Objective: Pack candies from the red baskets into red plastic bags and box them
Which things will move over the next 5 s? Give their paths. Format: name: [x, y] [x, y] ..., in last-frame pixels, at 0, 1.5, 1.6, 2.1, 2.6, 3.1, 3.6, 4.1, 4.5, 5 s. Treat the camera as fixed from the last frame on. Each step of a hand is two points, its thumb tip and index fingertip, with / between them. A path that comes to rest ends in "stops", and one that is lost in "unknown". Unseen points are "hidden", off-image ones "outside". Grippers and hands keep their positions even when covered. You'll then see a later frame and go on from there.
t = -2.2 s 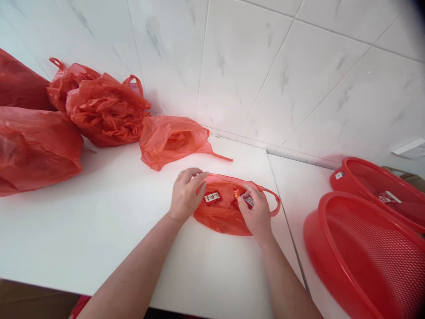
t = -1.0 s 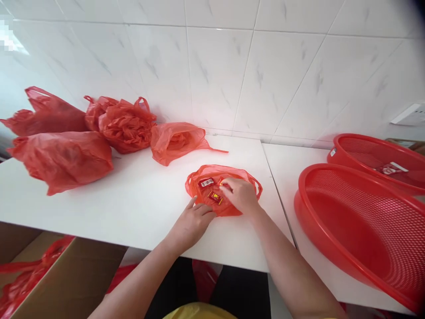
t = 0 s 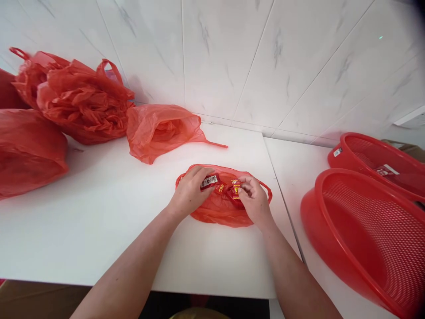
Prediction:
red candy packet with white barcode label: [209, 182] hidden hidden hidden hidden hidden hidden [205, 187] [205, 185] [215, 191]
red candy packet with gold emblem: [238, 184] [240, 191] [243, 189] [245, 187] [228, 194] [219, 181] [228, 189] [237, 192] stops
small dark red and gold candy: [236, 191] [225, 202] stops
left hand: [212, 187]/[216, 176] [218, 193]/[222, 191] [220, 198]/[222, 197] [222, 197]/[225, 187] [223, 201]/[224, 175] [215, 187]/[211, 167] [222, 195]/[221, 173] [206, 188]/[206, 184] [207, 187]/[208, 181] [217, 194]/[220, 182]
right hand: [239, 189]/[238, 183] [238, 198]/[236, 181] [241, 194]/[239, 178] [254, 182]/[247, 176] [238, 187]/[230, 184] [235, 199]/[239, 209] [235, 193]/[234, 180] [248, 193]/[244, 184] [246, 190]/[243, 181] [239, 190]/[237, 193]

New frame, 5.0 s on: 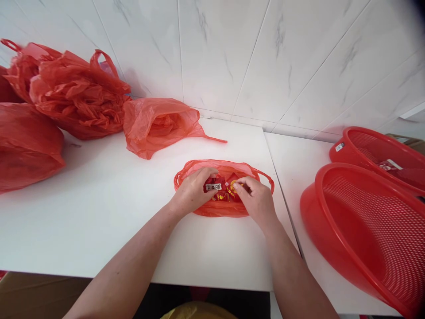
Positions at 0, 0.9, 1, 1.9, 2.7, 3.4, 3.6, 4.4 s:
small red and gold candy: [219, 182] [218, 182] [218, 182] hidden hidden [223, 184] [223, 184] [237, 181]
left hand: [215, 189]/[217, 176] [205, 178]/[210, 173] [208, 181]/[212, 176] [215, 184]/[222, 183] [207, 176]/[210, 177] [221, 187]/[223, 175] [219, 187]/[224, 177] [212, 181]/[219, 174]
right hand: [237, 184]/[235, 188] [223, 205]/[219, 199] [223, 205]/[219, 203] [229, 192]/[232, 174] [237, 195]/[229, 172] [232, 186]/[229, 195] [233, 186]/[230, 194] [231, 185]/[233, 188]

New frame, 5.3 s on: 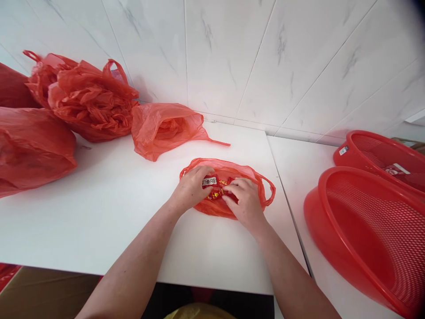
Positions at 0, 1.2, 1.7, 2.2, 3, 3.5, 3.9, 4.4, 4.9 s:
red candy packet with white barcode label: [210, 182] [212, 184] hidden hidden hidden hidden [212, 183] [213, 183] [220, 189]
small dark red and gold candy: [216, 194] [227, 191] [228, 191] [227, 193] [219, 196] [219, 196] [219, 196] [219, 196] hidden
left hand: [208, 186]/[214, 177] [220, 187]/[223, 179] [221, 194]/[227, 179] [227, 198]/[229, 182] [225, 193]/[226, 196] [217, 187]/[220, 193] [210, 182]/[213, 178] [207, 186]/[213, 182] [224, 195]/[222, 184]
right hand: [227, 194]/[223, 191] [235, 196]/[228, 188] [232, 192]/[230, 186] [234, 188]/[235, 197] [231, 190]/[231, 197] [247, 182]/[244, 174] [232, 195]/[230, 177] [231, 192]/[227, 180] [230, 191]/[232, 193]

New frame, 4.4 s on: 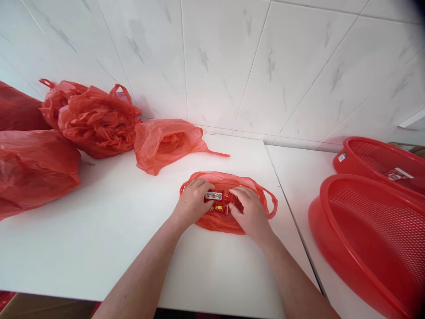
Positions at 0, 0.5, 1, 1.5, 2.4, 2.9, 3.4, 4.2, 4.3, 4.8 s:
red candy packet with white barcode label: [214, 196] [222, 202] [221, 202] [224, 203] [223, 206] [230, 201] [228, 199] [228, 200] [228, 200] [227, 196]
left hand: [209, 199]/[215, 195] [225, 208]/[223, 197] [225, 203]/[227, 204] [230, 209]/[230, 200] [224, 200]/[224, 207] [221, 196]/[224, 204] [224, 204]/[225, 200] [225, 199]/[229, 197] [225, 199]/[228, 199] [224, 196]/[222, 188]
right hand: [233, 204]/[228, 191] [232, 203]/[234, 206] [232, 203]/[231, 207] [234, 203]/[235, 210] [230, 204]/[229, 212] [241, 198]/[243, 206] [239, 199]/[243, 208] [236, 200]/[239, 210] [236, 200]/[237, 209] [233, 204]/[238, 211]

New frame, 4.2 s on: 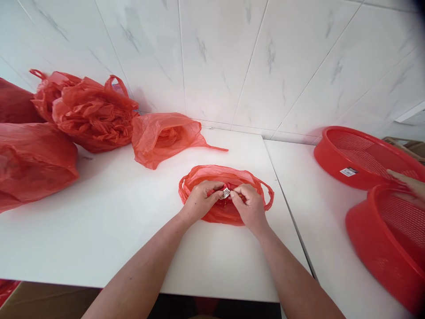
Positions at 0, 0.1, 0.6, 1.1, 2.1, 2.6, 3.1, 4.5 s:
left hand: [223, 192]/[227, 189] [223, 192]/[227, 191] [222, 189]/[220, 181] [222, 189]/[224, 191] [221, 191]/[222, 197] [222, 194]/[223, 201] [224, 191]/[225, 194] [223, 193]/[220, 199]

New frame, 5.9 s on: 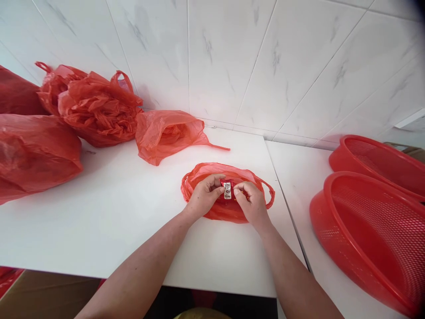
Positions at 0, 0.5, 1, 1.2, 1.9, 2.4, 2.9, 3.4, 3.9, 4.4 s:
left hand: [224, 188]/[226, 180] [227, 189]/[228, 185] [223, 189]/[224, 191] [223, 189]/[225, 191] [226, 190]/[227, 189] [230, 196]/[225, 199] [231, 198]/[230, 191] [226, 188]/[228, 191] [229, 192]/[228, 194] [221, 189]/[222, 194]

